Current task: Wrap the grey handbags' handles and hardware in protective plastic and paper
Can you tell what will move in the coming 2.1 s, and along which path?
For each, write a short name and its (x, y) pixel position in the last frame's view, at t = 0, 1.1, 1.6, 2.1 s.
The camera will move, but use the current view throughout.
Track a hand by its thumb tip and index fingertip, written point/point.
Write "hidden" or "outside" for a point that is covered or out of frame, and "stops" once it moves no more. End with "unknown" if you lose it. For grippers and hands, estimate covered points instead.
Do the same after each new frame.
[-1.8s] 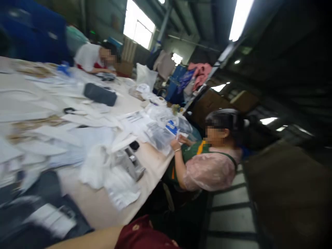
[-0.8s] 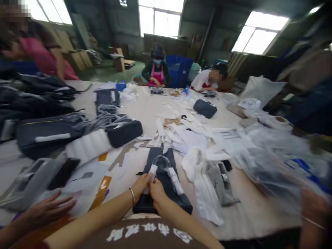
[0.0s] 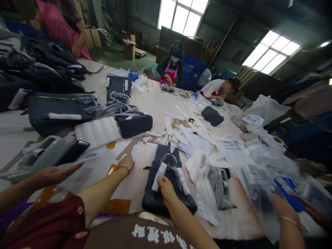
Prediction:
brown paper strip: hidden (146, 168) (152, 175) hidden
left hand: (132, 162)/(131, 160) (143, 172)/(141, 172) (151, 174)/(150, 173) unknown
right hand: (156, 178)/(155, 176) (157, 178)/(156, 175) (190, 188)/(192, 188) (170, 178)/(168, 177)

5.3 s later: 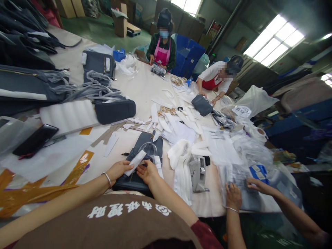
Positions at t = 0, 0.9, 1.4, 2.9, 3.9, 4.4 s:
left hand: (137, 168)/(135, 167) (136, 168)/(136, 168) (136, 168)/(136, 169) (137, 163)/(137, 160) (137, 158)/(136, 160) (135, 160)/(135, 162)
right hand: (142, 161)/(141, 163) (136, 169)/(138, 168) (138, 171)/(138, 167) (135, 159)/(134, 161) unknown

